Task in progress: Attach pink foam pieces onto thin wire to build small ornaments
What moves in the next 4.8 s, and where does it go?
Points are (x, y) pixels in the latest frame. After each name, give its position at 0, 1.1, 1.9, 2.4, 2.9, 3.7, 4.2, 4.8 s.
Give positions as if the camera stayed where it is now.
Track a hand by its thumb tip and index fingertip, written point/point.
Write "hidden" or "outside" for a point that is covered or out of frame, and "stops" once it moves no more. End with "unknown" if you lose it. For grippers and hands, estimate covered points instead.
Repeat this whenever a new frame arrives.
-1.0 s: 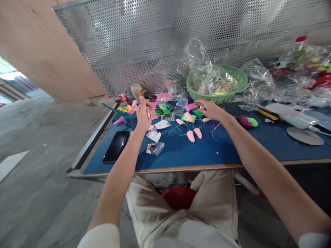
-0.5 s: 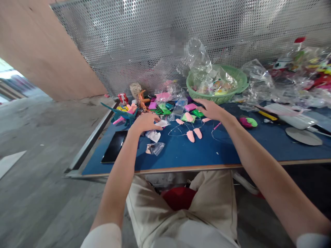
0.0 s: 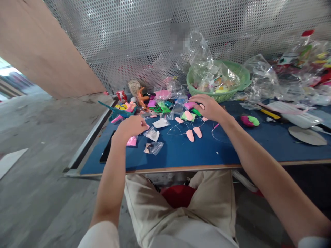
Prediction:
light pink foam clay lump: (143, 124) hidden (153, 110) hidden hidden (137, 106) (146, 110) (161, 106)
small bag of white clay: (152, 135) (169, 105) (175, 108) (175, 111) (173, 111) (176, 105) (169, 114) hidden
left hand: (149, 129)/(146, 129) (162, 106)/(158, 107) (164, 110)/(166, 110) (171, 115)/(168, 114) (170, 113)/(166, 113) (129, 88)/(140, 96) (139, 93)/(156, 100) (153, 97)/(164, 91)
right hand: (193, 105)/(186, 102) (172, 109)/(171, 110) (176, 110)/(175, 108) (174, 112)/(179, 114) (175, 111)/(174, 112) (178, 103)/(182, 107) (163, 107)/(166, 115) (161, 106)/(163, 104)

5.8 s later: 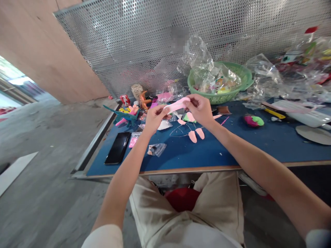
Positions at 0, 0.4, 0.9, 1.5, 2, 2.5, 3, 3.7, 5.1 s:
light pink foam clay lump: (177, 105) (175, 103) (177, 111) (179, 101) (178, 112) (179, 108) (176, 97) (179, 108) (204, 104)
left hand: (170, 108)/(170, 107) (174, 111)/(173, 99) (179, 115)/(178, 110) (165, 107)/(166, 103) (177, 123)/(180, 108) (176, 113)/(175, 115) (164, 103)/(164, 96) (178, 112)/(177, 111) (153, 108)/(153, 114)
right hand: (183, 101)/(183, 102) (182, 105)/(182, 102) (176, 113)/(174, 110) (188, 99)/(189, 98) (177, 118)/(174, 103) (183, 105)/(182, 106) (184, 104)/(186, 102) (181, 108)/(178, 108) (194, 96)/(191, 103)

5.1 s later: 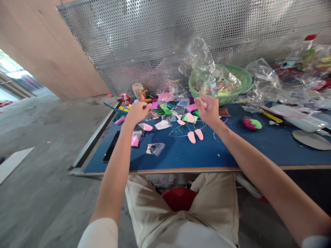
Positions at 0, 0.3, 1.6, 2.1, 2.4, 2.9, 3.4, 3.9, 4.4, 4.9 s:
light pink foam clay lump: (205, 105) (199, 107) (193, 115) (201, 107) (200, 106) (198, 106) (199, 105) (200, 104) (198, 106) (198, 107)
small bag of peach clay: hidden hidden (155, 117) (154, 110) (156, 104) (182, 106) (199, 87) (183, 100) (181, 101) (180, 101)
left hand: (153, 107)/(153, 113) (150, 119)/(151, 117) (153, 118)/(153, 116) (152, 110)/(154, 110) (154, 105)/(152, 98) (179, 104)/(174, 90) unknown
right hand: (195, 97)/(192, 104) (191, 100)/(185, 95) (181, 112)/(190, 119) (191, 100)/(188, 111) (188, 100)/(182, 98) (185, 106)/(184, 106) (201, 90)/(201, 93) (186, 102)/(187, 104) stops

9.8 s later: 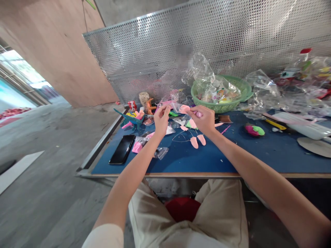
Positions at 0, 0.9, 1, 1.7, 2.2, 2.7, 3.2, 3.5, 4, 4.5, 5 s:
light pink foam clay lump: (199, 114) (198, 115) (197, 117) (194, 116) (196, 115) (199, 113) (197, 114) (195, 108) (182, 98) (186, 103) (191, 108)
small bag of peach clay: (182, 109) (181, 110) (178, 113) (181, 124) (184, 121) (179, 110) (181, 111) (171, 106) (160, 104) (164, 105) (180, 119)
left hand: (169, 106)/(171, 107) (173, 107)/(172, 108) (173, 108)/(174, 108) (182, 116)/(183, 117) (184, 118)/(186, 120) (176, 108)/(175, 113) (180, 111)/(180, 111) (169, 104)/(169, 110) (162, 102)/(160, 106) (166, 104)/(163, 108) (186, 120)/(185, 121)
right hand: (188, 111)/(187, 113) (186, 112)/(186, 115) (187, 113)/(185, 118) (186, 119)/(188, 118) (189, 114)/(189, 118) (187, 111)/(185, 110) (185, 113)/(187, 117) (189, 110)/(189, 104) (180, 102)/(178, 97) (192, 110)/(187, 106) (186, 115)/(182, 113)

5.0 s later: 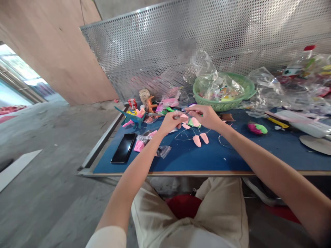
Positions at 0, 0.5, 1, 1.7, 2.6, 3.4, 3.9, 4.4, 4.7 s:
small bag of peach clay: (183, 117) (187, 122) (189, 123) (185, 116) (186, 116) (186, 116) (184, 112) (186, 114) (186, 114)
left hand: (189, 118)/(187, 119) (195, 126)/(190, 127) (196, 125)/(193, 126) (190, 115)/(188, 116) (192, 116)/(186, 118) (191, 116)/(184, 115) (184, 109)/(182, 112) (193, 116)/(186, 111) (194, 116)/(188, 115)
right hand: (189, 113)/(184, 111) (188, 122)/(190, 122) (192, 117)/(193, 119) (193, 113)/(189, 112) (193, 112)/(193, 115) (190, 112)/(191, 118) (192, 111)/(190, 112) (194, 111)/(192, 113) (196, 110)/(193, 113)

